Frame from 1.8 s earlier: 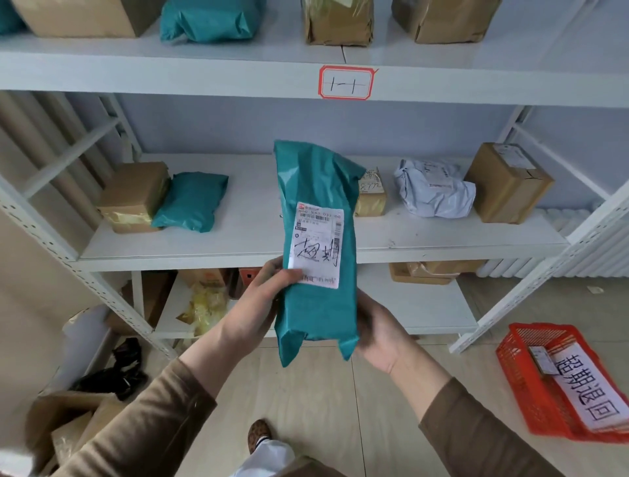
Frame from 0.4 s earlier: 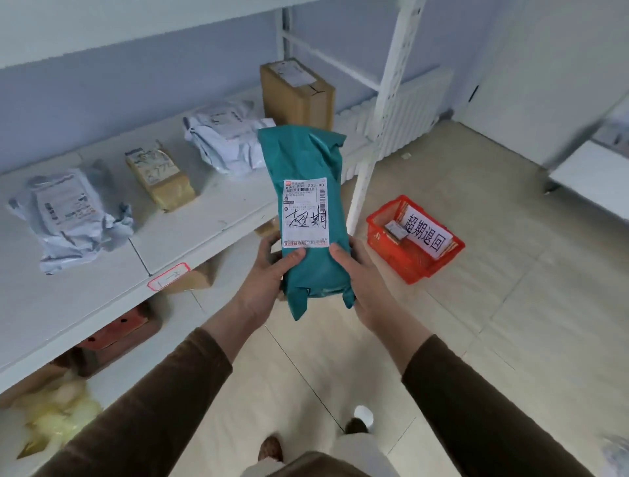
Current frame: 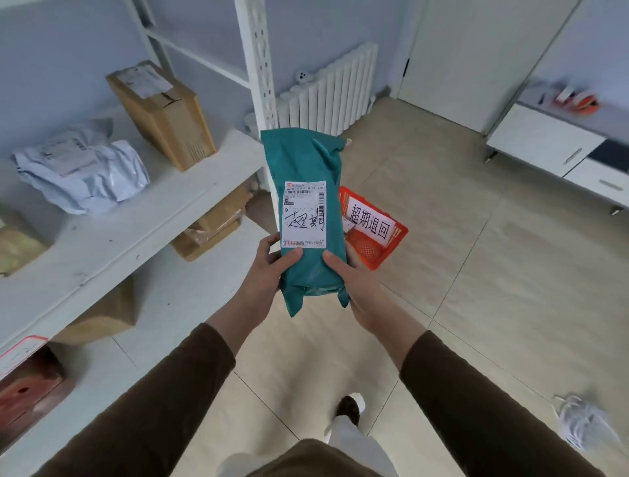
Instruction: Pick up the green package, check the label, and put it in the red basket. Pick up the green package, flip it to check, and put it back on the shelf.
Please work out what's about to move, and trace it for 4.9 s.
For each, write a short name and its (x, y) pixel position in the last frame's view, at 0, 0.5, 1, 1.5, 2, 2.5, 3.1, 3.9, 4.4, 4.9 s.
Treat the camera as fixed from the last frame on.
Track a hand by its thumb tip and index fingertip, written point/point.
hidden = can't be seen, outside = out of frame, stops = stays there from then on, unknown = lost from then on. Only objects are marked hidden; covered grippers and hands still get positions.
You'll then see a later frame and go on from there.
long green mailer bag with handwritten label: (308, 216) (367, 192) (392, 177) (379, 212) (357, 242) (353, 256) (350, 258) (344, 236) stops
left hand: (302, 248)/(287, 235) (372, 207)/(356, 201) (402, 179)/(388, 177) (392, 214)/(381, 215) (366, 247)/(360, 246) (357, 261)/(352, 264) (360, 266)/(351, 270) (351, 212)/(341, 211) (300, 204)/(291, 196) outside
right hand: (323, 257)/(326, 240) (386, 208)/(387, 199) (410, 176)/(410, 178) (394, 205)/(391, 209) (370, 237)/(367, 239) (363, 250)/(362, 252) (364, 258)/(363, 258) (362, 189)/(355, 191) (314, 157)/(302, 162) (85, 340)/(62, 350)

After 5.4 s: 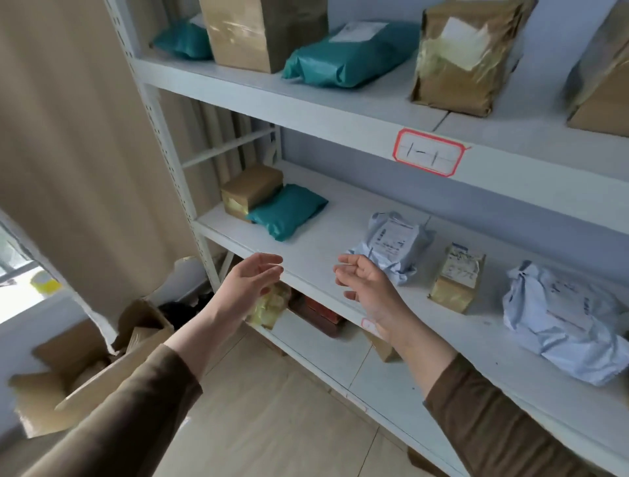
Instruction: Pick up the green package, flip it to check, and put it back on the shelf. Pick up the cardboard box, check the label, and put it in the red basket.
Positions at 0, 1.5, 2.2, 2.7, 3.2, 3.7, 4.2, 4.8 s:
small green mailer bag: (288, 210) (263, 217) (228, 212) (224, 227) (242, 221) (283, 198) (295, 204) (273, 188)
left hand: (280, 269)/(284, 260) (254, 210)/(261, 219) (233, 216)/(243, 212) (226, 231)/(230, 217) (240, 214)/(250, 220) (282, 215)/(289, 199) (295, 215)/(297, 203) (240, 176)/(236, 184)
right hand: (338, 271)/(336, 259) (267, 225)/(272, 232) (262, 241)/(273, 241) (289, 229)/(265, 229) (256, 243)/(271, 232) (295, 220)/(309, 218) (326, 234)/(343, 221) (247, 186)/(260, 193)

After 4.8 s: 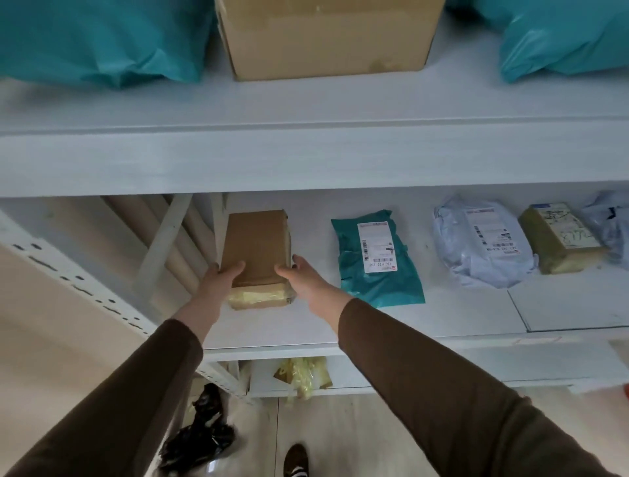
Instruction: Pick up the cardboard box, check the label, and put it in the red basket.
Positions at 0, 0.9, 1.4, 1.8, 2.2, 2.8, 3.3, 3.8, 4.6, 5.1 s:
taped cardboard box with handwritten label: (258, 258) (416, 341) (413, 349) (396, 334) (420, 332) (438, 356) (446, 360) (451, 442) (557, 365) outside
left hand: (247, 255)/(228, 264) outside/(401, 386) (370, 413)/(390, 381) (372, 420)/(389, 384) (373, 418)/(383, 390) (368, 410)/(397, 383) (444, 462)/(422, 370) outside/(533, 438) (586, 437)/(544, 366) outside
right hand: (275, 266)/(286, 260) (489, 399)/(460, 354) outside/(514, 398) (506, 466)/(521, 393) (538, 441)/(503, 394) (580, 464)/(524, 392) outside/(559, 374) outside/(510, 372) outside/(597, 385) outside

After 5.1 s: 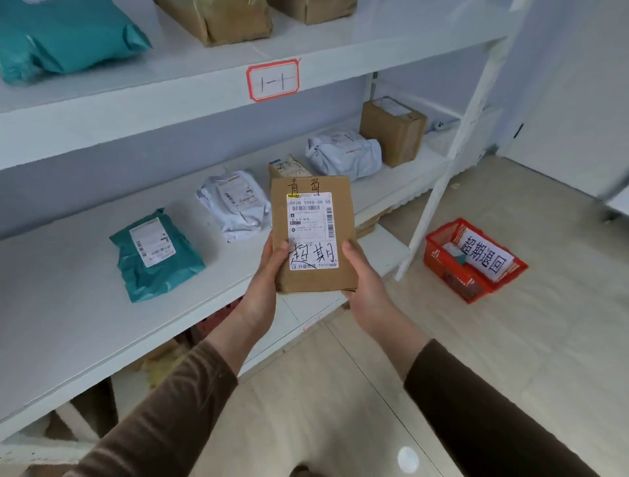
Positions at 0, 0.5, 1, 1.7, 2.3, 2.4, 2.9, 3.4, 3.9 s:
taped cardboard box with handwritten label: (313, 234) (457, 238) (574, 224) (569, 202) (524, 240) (516, 246) (495, 264) (487, 271) (486, 273)
left hand: (290, 240)/(295, 230) (441, 234)/(437, 230) (566, 218)/(555, 218) (559, 198)/(554, 205) (520, 240)/(511, 245) (511, 246)/(503, 250) (491, 267)/(487, 268) (488, 274)/(480, 274) (484, 280)/(469, 273)
right hand: (342, 246)/(335, 237) (480, 251)/(472, 245) (599, 231)/(586, 235) (594, 202)/(580, 205) (539, 235)/(530, 242) (530, 241)/(523, 245) (508, 261)/(503, 265) (501, 270)/(497, 271) (497, 274)/(490, 266)

